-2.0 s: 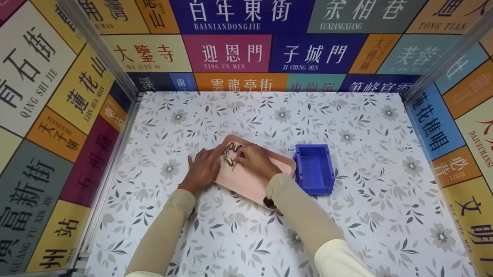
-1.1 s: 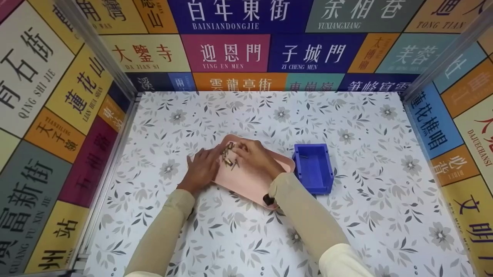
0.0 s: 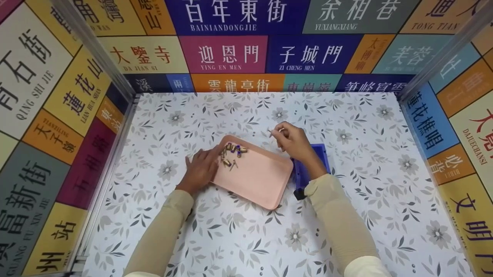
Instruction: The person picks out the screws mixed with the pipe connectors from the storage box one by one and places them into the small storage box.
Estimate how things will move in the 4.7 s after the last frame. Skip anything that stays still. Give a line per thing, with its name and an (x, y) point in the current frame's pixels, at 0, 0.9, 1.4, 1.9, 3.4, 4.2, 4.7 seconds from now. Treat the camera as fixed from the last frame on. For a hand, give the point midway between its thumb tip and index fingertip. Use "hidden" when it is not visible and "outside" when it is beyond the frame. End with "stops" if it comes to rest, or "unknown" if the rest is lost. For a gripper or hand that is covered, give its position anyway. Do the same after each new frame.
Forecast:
small metal screw: (270, 132) (306, 134) (311, 139) (312, 141) hidden (302, 161) (302, 161)
right hand: (277, 130) (312, 134) (317, 138) (318, 138) (267, 140) (246, 145) (240, 152)

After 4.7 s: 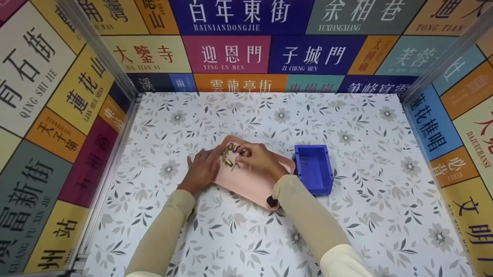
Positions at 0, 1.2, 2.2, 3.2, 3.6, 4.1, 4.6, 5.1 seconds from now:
small metal screw: hidden hidden (240, 156) (250, 153) (263, 150) (284, 145) (304, 147) (310, 149)
right hand: (242, 152) (240, 160) (243, 160) (254, 152) (269, 148) (291, 144) (311, 145) (316, 147)

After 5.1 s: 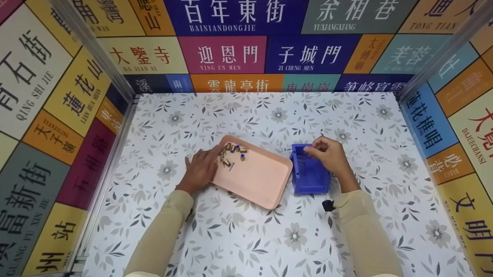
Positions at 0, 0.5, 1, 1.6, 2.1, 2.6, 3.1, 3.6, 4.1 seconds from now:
right hand: (313, 146) (312, 146) (312, 145) (302, 145) (279, 144) (257, 142) (241, 142) (230, 145) (224, 147)

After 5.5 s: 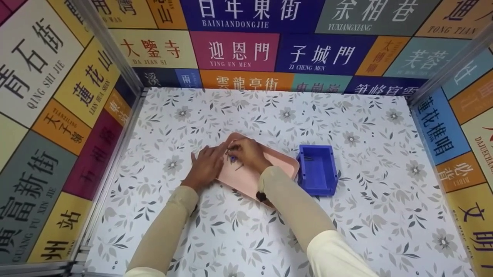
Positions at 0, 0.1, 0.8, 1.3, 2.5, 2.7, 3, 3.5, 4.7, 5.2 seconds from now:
small metal screw: (228, 150) (229, 150) (231, 148) (233, 144) (263, 136) (272, 135) (292, 134) (316, 139) (308, 159) (308, 159)
right hand: (234, 147) (235, 149) (236, 148) (240, 143) (270, 135) (279, 134) (297, 133) (319, 137) (326, 144) (326, 144)

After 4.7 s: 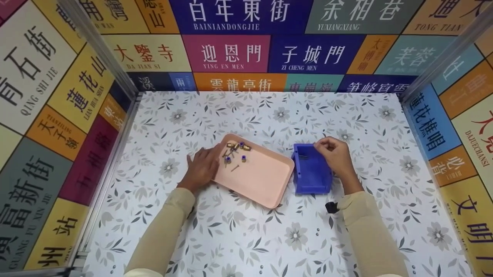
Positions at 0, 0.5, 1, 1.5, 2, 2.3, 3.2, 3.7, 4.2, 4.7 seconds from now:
right hand: (319, 142) (319, 142) (314, 140) (294, 137) (272, 135) (257, 137) (238, 143) (235, 146) (237, 149) (237, 150)

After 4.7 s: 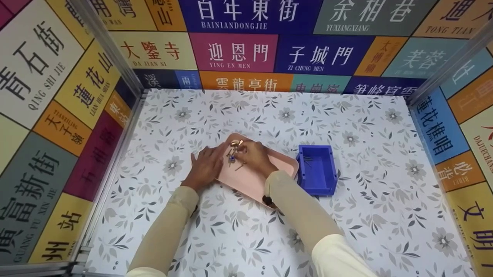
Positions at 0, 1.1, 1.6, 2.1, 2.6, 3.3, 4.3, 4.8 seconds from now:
small metal screw: (236, 154) (235, 154) (237, 154) (241, 152) (248, 147) (272, 135) (316, 144) (308, 160)
right hand: (241, 149) (244, 151) (244, 150) (246, 147) (253, 144) (278, 135) (323, 144) (326, 149)

